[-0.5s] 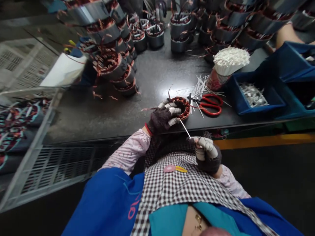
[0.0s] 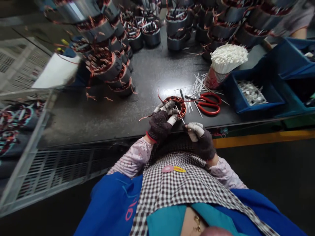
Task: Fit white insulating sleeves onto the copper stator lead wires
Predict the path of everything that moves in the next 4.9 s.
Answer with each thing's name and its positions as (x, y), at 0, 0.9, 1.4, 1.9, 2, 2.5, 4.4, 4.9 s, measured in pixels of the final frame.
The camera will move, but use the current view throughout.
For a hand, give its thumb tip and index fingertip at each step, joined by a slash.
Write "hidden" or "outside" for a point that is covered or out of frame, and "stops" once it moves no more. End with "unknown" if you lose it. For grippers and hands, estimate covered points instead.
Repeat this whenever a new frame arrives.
thin white sleeve: hidden hidden hidden hidden hidden hidden (191, 121) (184, 124)
right hand: (188, 130)/(183, 127) (179, 117)/(179, 117) (180, 117)/(181, 119) (181, 115)/(183, 119) (180, 118)/(181, 123) (185, 103)/(181, 109) (195, 136)/(195, 137) (190, 134)/(184, 130)

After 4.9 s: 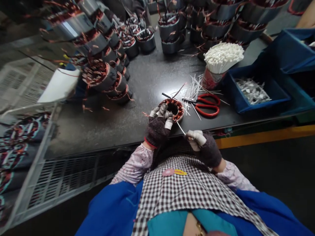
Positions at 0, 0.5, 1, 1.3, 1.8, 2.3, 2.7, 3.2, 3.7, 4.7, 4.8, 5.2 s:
thin white sleeve: hidden hidden hidden hidden hidden hidden hidden (191, 85) (183, 83) (178, 83) stops
thin white sleeve: (182, 129) (177, 121) (177, 118) (179, 121) hidden hidden hidden hidden hidden hidden hidden hidden
thin white sleeve: hidden hidden hidden hidden hidden hidden hidden (228, 79) (181, 130) stops
left hand: (170, 118)/(170, 112) (173, 119)/(173, 119) (174, 119)/(175, 118) (175, 120)/(175, 119) (178, 125)/(176, 120) (179, 126)/(178, 123) (180, 117)/(180, 115) (171, 124)/(172, 116) (170, 116)/(175, 113) (169, 117)/(176, 115) (168, 116)/(177, 110) (167, 117)/(175, 108)
right hand: (189, 138)/(181, 135) (175, 124)/(178, 124) (176, 121)/(174, 120) (176, 120)/(178, 122) (175, 122)/(177, 127) (161, 106)/(167, 116) (220, 69)/(221, 67) (234, 86)/(229, 84) (187, 148)/(182, 146) (190, 148)/(185, 143) (187, 146)/(182, 140) (187, 147)/(183, 141)

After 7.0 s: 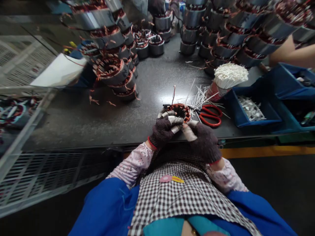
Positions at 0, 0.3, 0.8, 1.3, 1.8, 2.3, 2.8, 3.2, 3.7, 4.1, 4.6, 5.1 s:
copper-wound stator with lead wires: (179, 115) (179, 115) (179, 116) (177, 119) (179, 118) (178, 119) (177, 119) (177, 119) (168, 121) (173, 95) (175, 89) (175, 89)
copper-wound stator with lead wires: (111, 71) (111, 71) (111, 71) (111, 71) (111, 71) (111, 71) (111, 71) (111, 71) (111, 71) (111, 71) (112, 72) (147, 96)
red-handled scissors: (207, 114) (207, 114) (207, 114) (207, 114) (205, 117) (204, 127) (202, 120) (204, 131) (213, 113) (220, 116) stops
thin white sleeve: (190, 92) (191, 93) (190, 92) (188, 96) (187, 96) (185, 99) hidden hidden hidden hidden hidden hidden
thin white sleeve: (184, 123) (184, 122) (184, 122) (184, 121) (182, 116) (181, 118) (182, 117) (179, 117) hidden hidden hidden hidden
left hand: (178, 125)/(182, 124) (180, 125)/(183, 123) (179, 126)/(178, 124) (182, 126)/(179, 119) (176, 124)/(175, 117) (172, 131)/(169, 117) (171, 131)/(170, 117) (171, 129)/(169, 116) (163, 134)/(164, 125) (169, 103)/(171, 94) (128, 58)/(112, 67) (153, 110)/(149, 97)
right hand: (182, 127)/(182, 129) (183, 127)/(180, 126) (183, 130)/(182, 133) (190, 109)/(187, 115) (203, 118)/(208, 114) (199, 131)/(200, 126) (197, 123)/(201, 121) (198, 136)/(201, 131) (202, 120)/(203, 114) (187, 112)/(183, 107) (189, 111)/(185, 109) (187, 111)/(185, 110)

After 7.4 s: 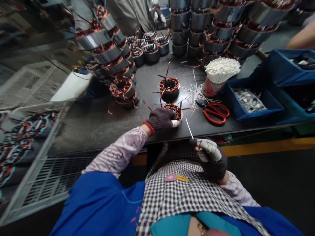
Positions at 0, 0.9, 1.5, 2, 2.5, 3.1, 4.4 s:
thin white sleeve: (206, 109) (178, 135) (176, 127) (177, 128) (176, 123) hidden (188, 107)
left hand: (176, 123)/(171, 122) (170, 124)/(172, 119) unknown

